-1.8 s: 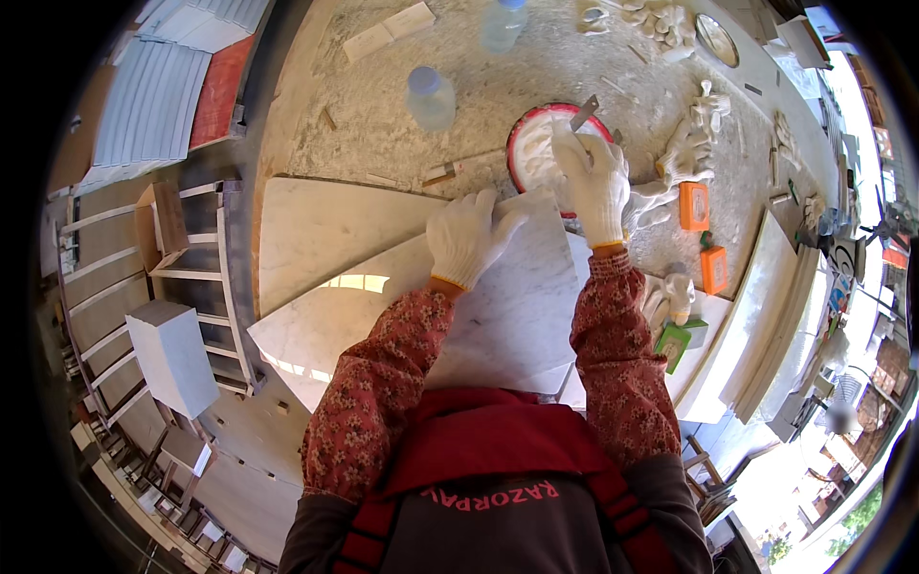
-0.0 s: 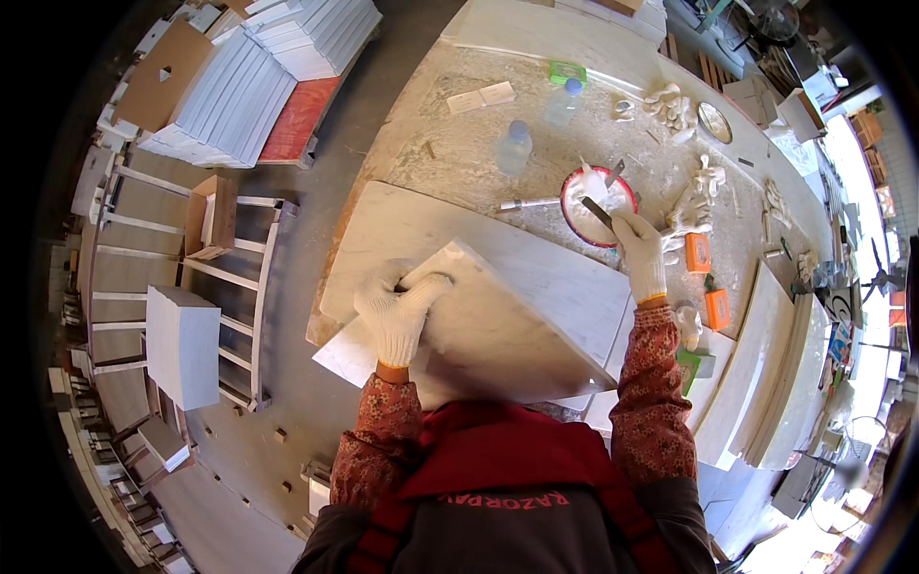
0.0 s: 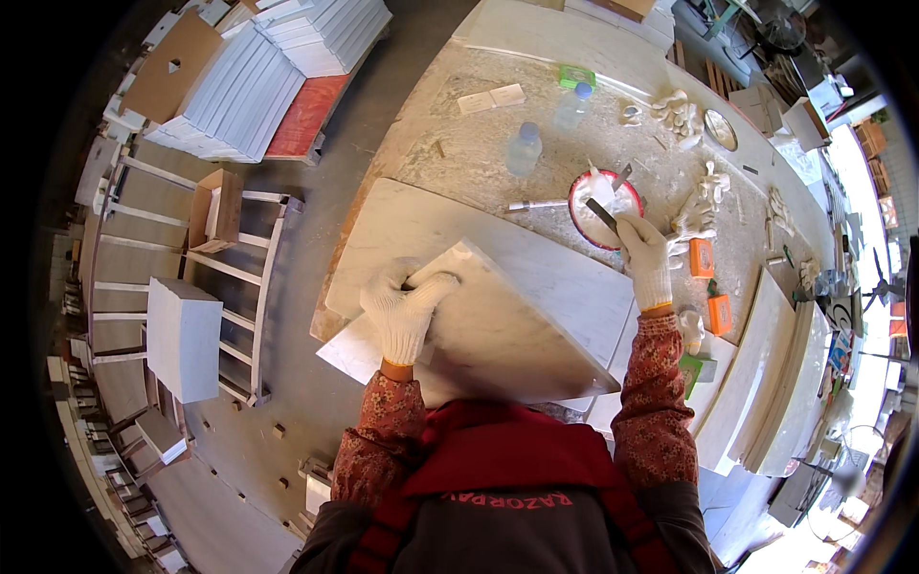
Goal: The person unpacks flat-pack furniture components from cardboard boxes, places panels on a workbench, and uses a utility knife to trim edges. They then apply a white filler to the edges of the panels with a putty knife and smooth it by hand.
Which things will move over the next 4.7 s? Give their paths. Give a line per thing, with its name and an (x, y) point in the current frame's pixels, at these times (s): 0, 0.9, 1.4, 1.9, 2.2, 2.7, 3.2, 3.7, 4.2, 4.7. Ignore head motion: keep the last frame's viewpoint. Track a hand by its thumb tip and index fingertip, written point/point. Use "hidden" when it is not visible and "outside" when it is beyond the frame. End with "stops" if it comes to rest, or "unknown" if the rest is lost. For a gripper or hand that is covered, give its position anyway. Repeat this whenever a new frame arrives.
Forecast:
white marble panel: (468, 337) (424, 374) (428, 374) (425, 374) (423, 375) (428, 370) (446, 364) (432, 357) (430, 366) (434, 367)
flat metal putty blade: (603, 215) (460, 300) (460, 303) (463, 293) (449, 294) (446, 295) (620, 234) hidden hidden hidden
left hand: (450, 275)/(429, 288) (419, 317)/(399, 318) (421, 319)/(402, 314) (419, 318)/(397, 316) (421, 315)/(400, 318) (416, 314)/(399, 315) (410, 315)/(396, 319) (432, 292)/(409, 304) (434, 288)/(415, 290) (416, 307)/(404, 309)
right hand: (623, 226)/(614, 222) (497, 310)/(490, 292) (498, 313)/(492, 294) (500, 307)/(495, 286) (484, 291)/(473, 285) (475, 289)/(468, 290) (627, 238)/(632, 235) (611, 191)/(625, 179) (604, 181)/(614, 186) (532, 265)/(512, 243)

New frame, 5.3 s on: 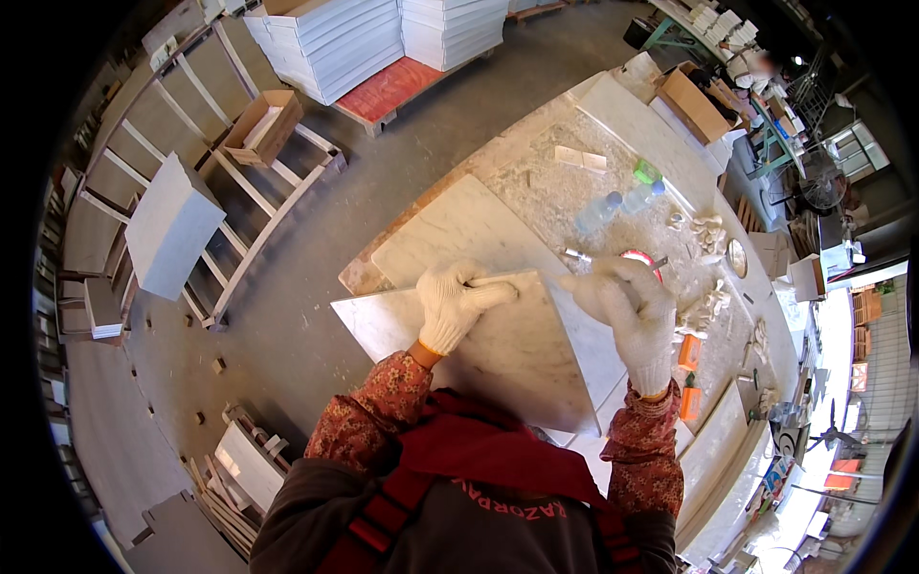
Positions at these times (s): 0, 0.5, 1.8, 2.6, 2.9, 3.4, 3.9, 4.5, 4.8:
white marble panel: (481, 352) (480, 353) (480, 352) (482, 347) (485, 342) (470, 338) (499, 327) (438, 337) (414, 324)
left hand: (505, 290)/(479, 292) (502, 293)/(480, 289) (508, 293)/(480, 292) (501, 292)/(478, 291) (496, 281)/(472, 290) (502, 272)/(479, 278) (476, 267)/(473, 269) (351, 302)/(353, 300) (329, 314)/(320, 314)
right hand: (604, 284)/(598, 267) (603, 285)/(598, 269) (605, 280)/(604, 263) (650, 260)/(638, 252) (626, 259)/(628, 265) (606, 267)/(607, 258) (550, 341)/(554, 340) (513, 336)/(527, 328) (508, 286)/(519, 277)

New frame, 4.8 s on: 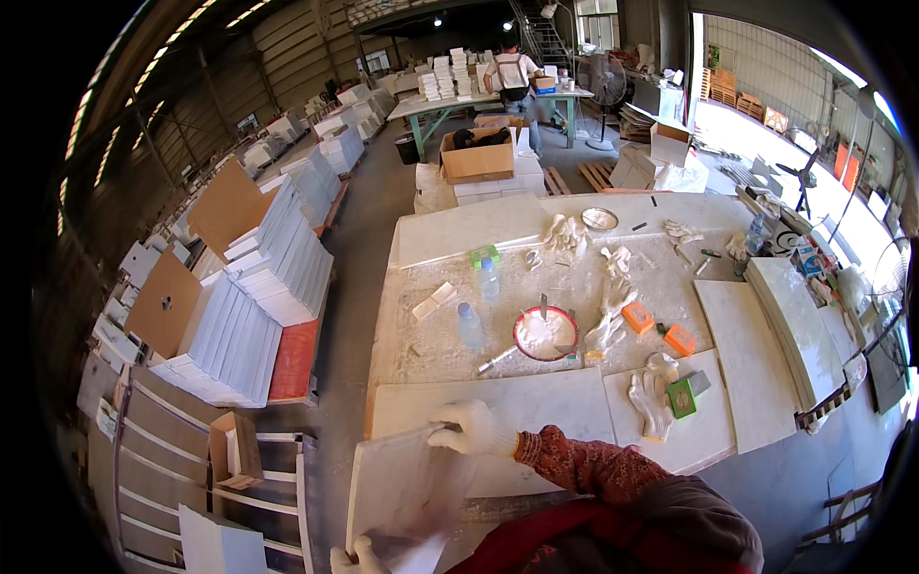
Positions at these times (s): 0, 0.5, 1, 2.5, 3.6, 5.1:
white marble panel: (406, 505) (434, 494) (445, 482) (434, 489) (433, 490) (423, 512)
flat metal putty blade: (564, 349) (564, 345) (564, 343) (511, 361) (518, 332) hidden
left hand: (358, 537)/(355, 541) (400, 519)/(385, 548) (428, 496)/(400, 520) (434, 493)/(407, 514) (433, 494)/(409, 518) (443, 492)/(419, 523)
right hand: (431, 438)/(435, 426) (563, 341)/(567, 334) (573, 340)/(573, 341) (529, 342)/(519, 336) (536, 318)/(530, 314) (527, 309)/(527, 312)

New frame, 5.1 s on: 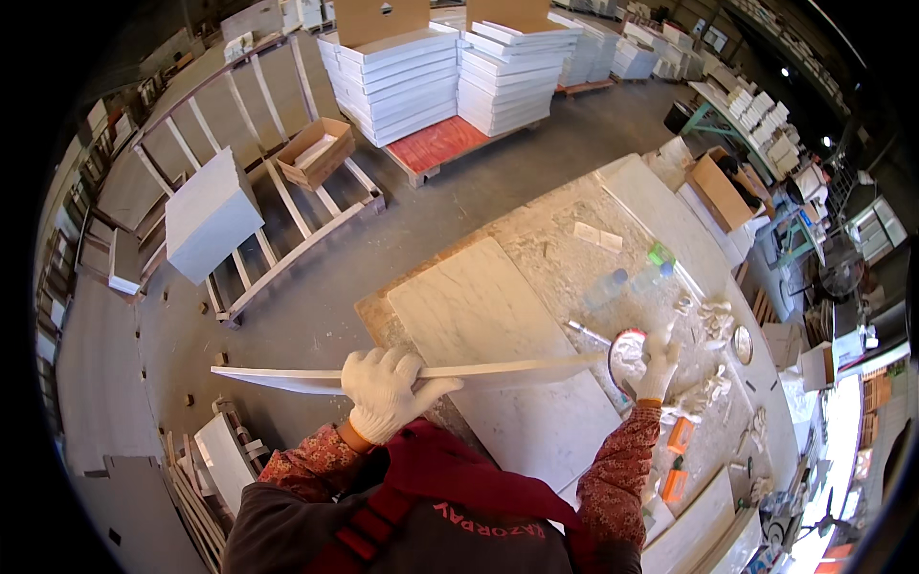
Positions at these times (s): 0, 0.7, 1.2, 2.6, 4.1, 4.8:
white marble panel: (424, 376) (448, 375) (452, 372) (458, 369) (438, 325) (472, 309)
left hand: (459, 382)/(410, 380) (457, 380)/(414, 368) (461, 379)/(413, 369) (457, 375)/(415, 363) (304, 272)/(314, 293) (464, 197)/(459, 202)
right hand: (660, 336)/(656, 337) (664, 377)/(665, 365) (665, 377)/(669, 363) (658, 359)/(654, 359) (594, 319)/(576, 332) (535, 421)/(520, 447)

